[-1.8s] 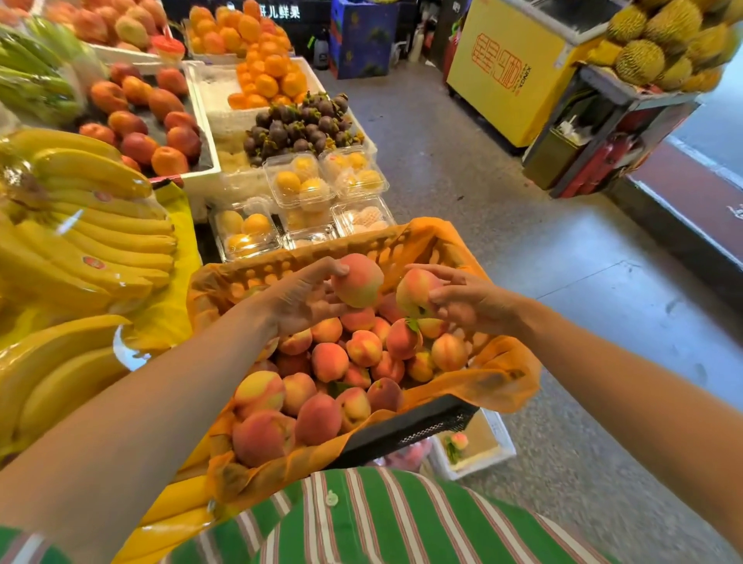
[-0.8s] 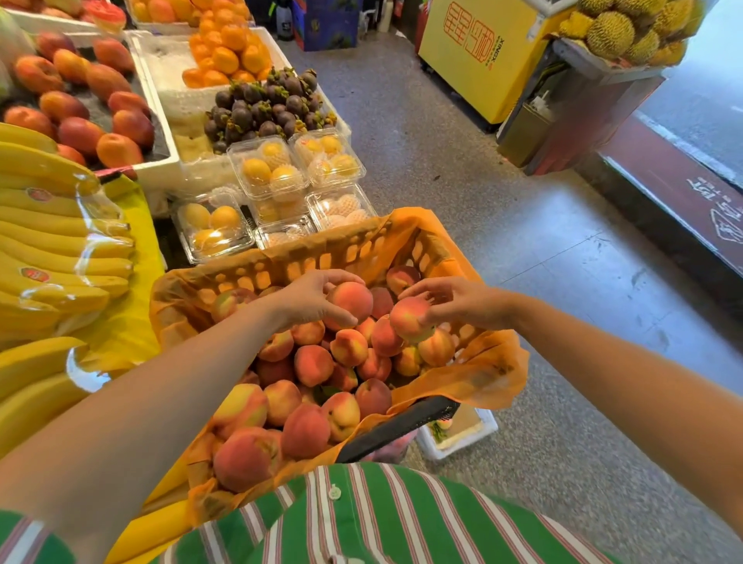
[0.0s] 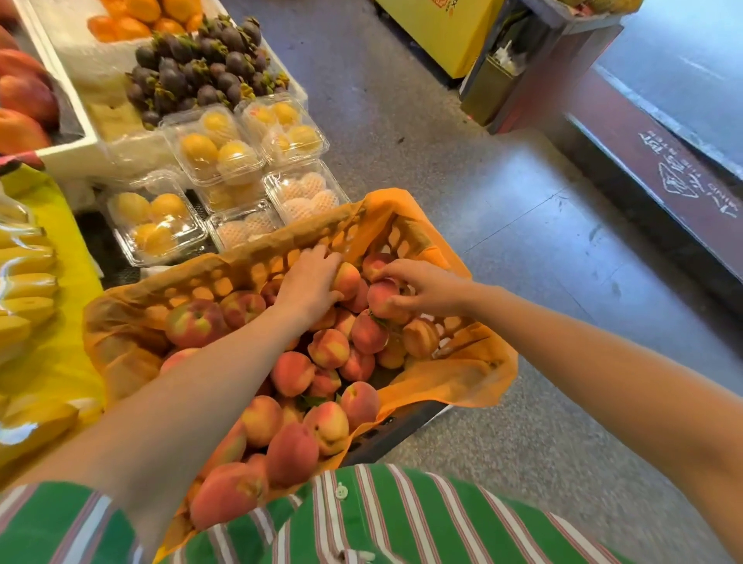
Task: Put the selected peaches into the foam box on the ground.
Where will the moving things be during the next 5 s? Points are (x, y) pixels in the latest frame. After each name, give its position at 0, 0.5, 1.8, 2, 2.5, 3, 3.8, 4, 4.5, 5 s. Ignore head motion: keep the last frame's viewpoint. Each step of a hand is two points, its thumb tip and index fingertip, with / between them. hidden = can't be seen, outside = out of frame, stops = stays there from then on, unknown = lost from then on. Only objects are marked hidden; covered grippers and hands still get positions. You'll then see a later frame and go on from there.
pink-red peach: (345, 280) (329, 276) stops
yellow and red peach: (387, 298) (374, 295) (370, 288) stops
large red-orange peach: (229, 495) (229, 495) (235, 487) (256, 445) (317, 381) (352, 335) (359, 328) (382, 326) (571, 353) (553, 416)
red peach: (291, 454) (291, 454) (312, 431) (320, 406) (376, 375) (413, 342) (381, 384) (381, 384) hidden hidden
left hand: (342, 293)/(340, 257) (318, 334)/(325, 321) (226, 508)/(264, 472) (238, 469)/(272, 436) (294, 411)/(330, 375) (354, 364)/(357, 323) (358, 353)/(363, 317) (381, 349)/(378, 327) (595, 403)/(573, 357) (605, 444)/(569, 416)
right hand: (387, 301)/(373, 278) (375, 311)/(364, 275) (319, 448)/(293, 406) (332, 429)/(305, 386) (395, 407)/(362, 356) (411, 372)/(406, 323) (400, 377)/(388, 350) (394, 364)/(385, 310) (577, 406)/(590, 354) (622, 450)/(615, 420)

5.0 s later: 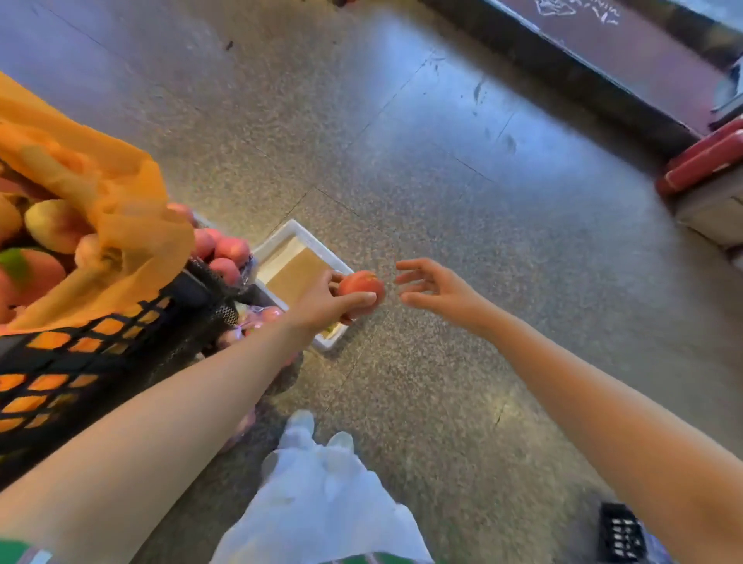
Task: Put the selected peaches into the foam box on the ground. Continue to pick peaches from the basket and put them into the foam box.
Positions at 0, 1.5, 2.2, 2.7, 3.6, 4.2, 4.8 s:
large red-orange peach: (361, 291) (343, 305) (341, 297) stops
left hand: (377, 299)/(354, 284) (351, 305)/(349, 301) (263, 240)/(272, 227) (33, 365)/(35, 327) outside outside outside
right hand: (402, 299)/(397, 269) (368, 307)/(365, 298) (302, 230)/(291, 211) (52, 301)/(83, 303) outside outside outside

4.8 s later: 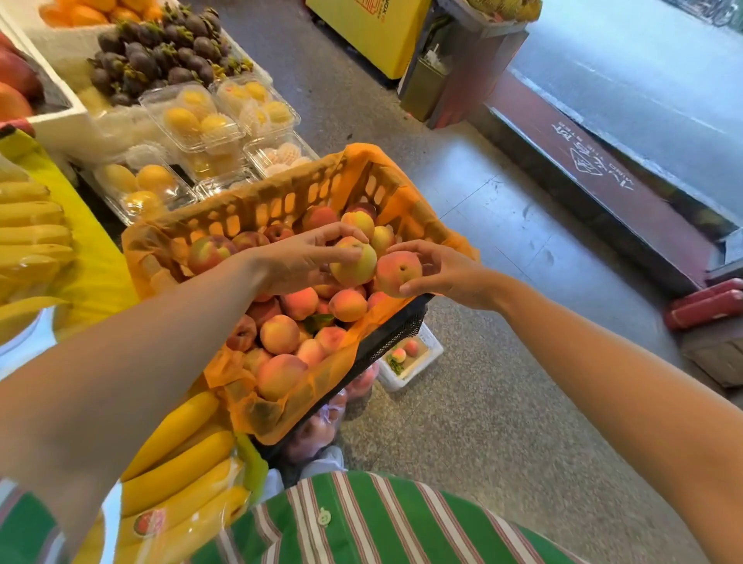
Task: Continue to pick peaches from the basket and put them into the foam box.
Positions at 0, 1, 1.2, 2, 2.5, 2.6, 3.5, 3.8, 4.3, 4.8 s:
yellow-green blemished peach: (353, 262) (522, 235) (568, 264) (441, 331) (398, 341) stops
orange peach with dark spot: (398, 272) (554, 264) (589, 290) (464, 344) (414, 358) stops
left hand: (361, 256)/(369, 245) (532, 253)/(517, 224) (575, 275)/(553, 251) (448, 339)/(435, 328) (402, 348)/(393, 338) (400, 347)/(392, 337) (497, 317)/(493, 317) (529, 281)/(532, 277) (434, 319)/(422, 288) (307, 288)/(306, 271)
right hand: (400, 292)/(389, 257) (547, 272)/(545, 251) (580, 293)/(579, 278) (459, 350)/(463, 340) (412, 363)/(414, 352) (411, 364)/(412, 354) (504, 315)/(500, 313) (533, 268)/(525, 263) (451, 269)/(446, 259) (381, 277)/(373, 268)

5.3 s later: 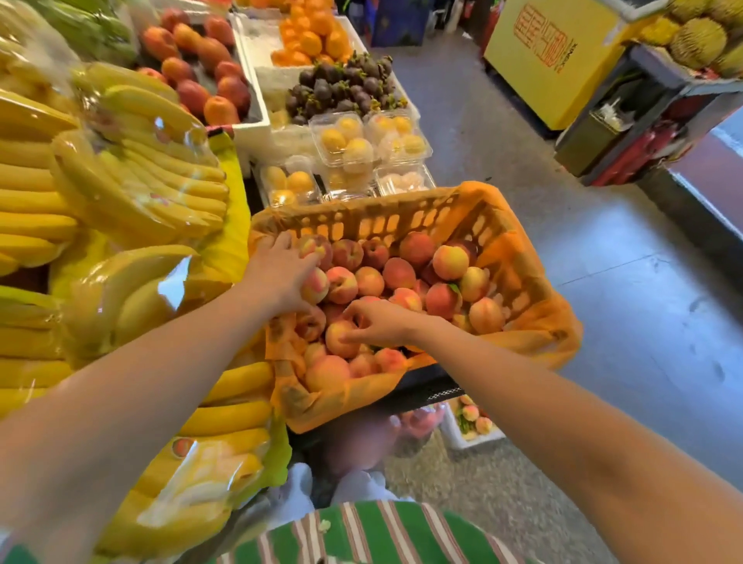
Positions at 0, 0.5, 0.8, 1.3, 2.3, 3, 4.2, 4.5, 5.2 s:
green-tinged pink peach: (311, 285) (325, 265) (371, 251) (430, 247) (456, 225) (447, 227) stops
small orange peach: (342, 337) (356, 315) (411, 285) (484, 268) (483, 256) stops
dusky pink peach: (398, 274) (398, 274) (398, 274) (398, 274) (398, 274) (398, 274) (410, 254) (436, 255) (443, 274)
pink and yellow peach: hidden hidden (415, 333) (415, 333) (415, 333) (415, 333) (448, 284) (476, 283) (487, 309)
left hand: (323, 310)/(317, 255) (336, 286)/(339, 250) (372, 270)/(387, 244) (441, 246)/(452, 245) (446, 225)/(458, 219) (418, 259)/(426, 255) (410, 265)/(424, 241) (438, 272)/(443, 242) (453, 278)/(455, 264)
right hand: (340, 336)/(350, 321) (348, 315)/(356, 293) (408, 287)/(402, 277) (473, 261)/(462, 253) (480, 264)/(482, 238) (472, 257)/(473, 240) (441, 293)/(442, 272) (481, 271)/(460, 276) (481, 330)/(476, 301)

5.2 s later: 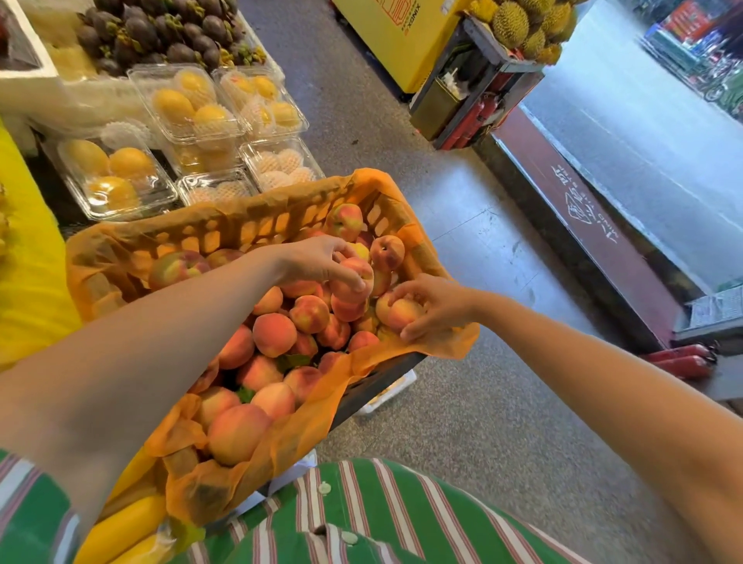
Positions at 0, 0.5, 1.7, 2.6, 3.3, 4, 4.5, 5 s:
dusky pink peach: (352, 279) (349, 272) (377, 218) stops
pink and yellow peach: (403, 313) (401, 322) (388, 330) stops
red and yellow mottled peach: (309, 313) (309, 313) (309, 313) (312, 312) (344, 306) (365, 297) (372, 282) (411, 312)
left hand: (369, 288)/(364, 268) (364, 279)/(361, 263) (351, 254)/(352, 244) (290, 288)/(309, 263) (294, 273)/(312, 261) (326, 278)/(338, 253) (341, 259)/(354, 251) (344, 268)/(348, 258)
right hand: (400, 335)/(388, 301) (403, 338)/(391, 308) (378, 265)/(377, 254) (308, 329)/(320, 299) (344, 324)/(344, 295) (359, 314)/(370, 288) (377, 299)/(366, 269) (409, 328)/(403, 295)

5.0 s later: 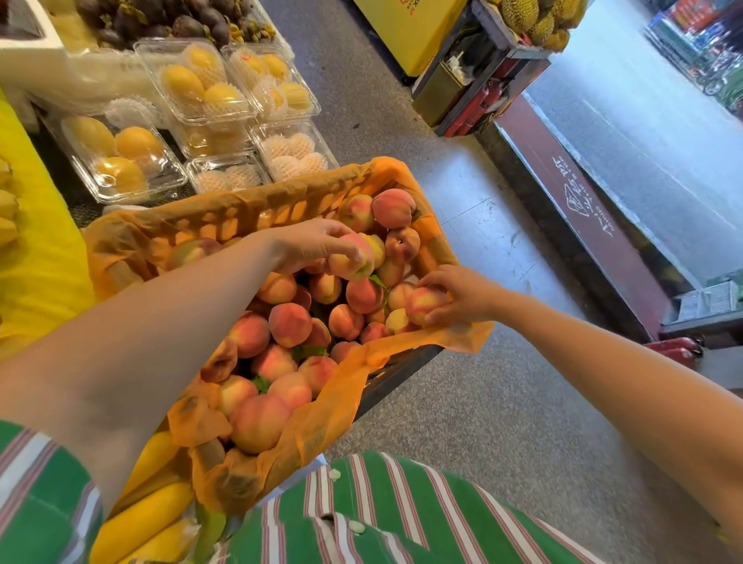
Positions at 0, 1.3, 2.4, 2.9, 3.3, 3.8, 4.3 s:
red and yellow mottled peach: (427, 305) (402, 293) (394, 290) (394, 290) (394, 290) (394, 290) hidden
pink and yellow peach: (351, 257) hidden (313, 253) (313, 253) (313, 253) (313, 253) hidden
coral peach: (289, 323) (289, 323) (291, 283) (283, 275) (283, 276) (281, 280) (308, 262)
small red peach: (345, 321) (345, 321) (345, 321) (309, 335) (324, 334) (340, 320) (388, 285)
left hand: (365, 260)/(366, 250) (350, 275)/(351, 270) (283, 303)/(310, 273) (278, 294)/(304, 262) (276, 296)/(306, 264) (274, 300)/(308, 267) (319, 277)/(336, 256)
right hand: (424, 321)/(418, 287) (408, 291)/(401, 282) (322, 342)/(315, 311) (309, 352)/(316, 324) (330, 348)/(326, 315) (350, 335)/(344, 307) (383, 265)/(369, 277)

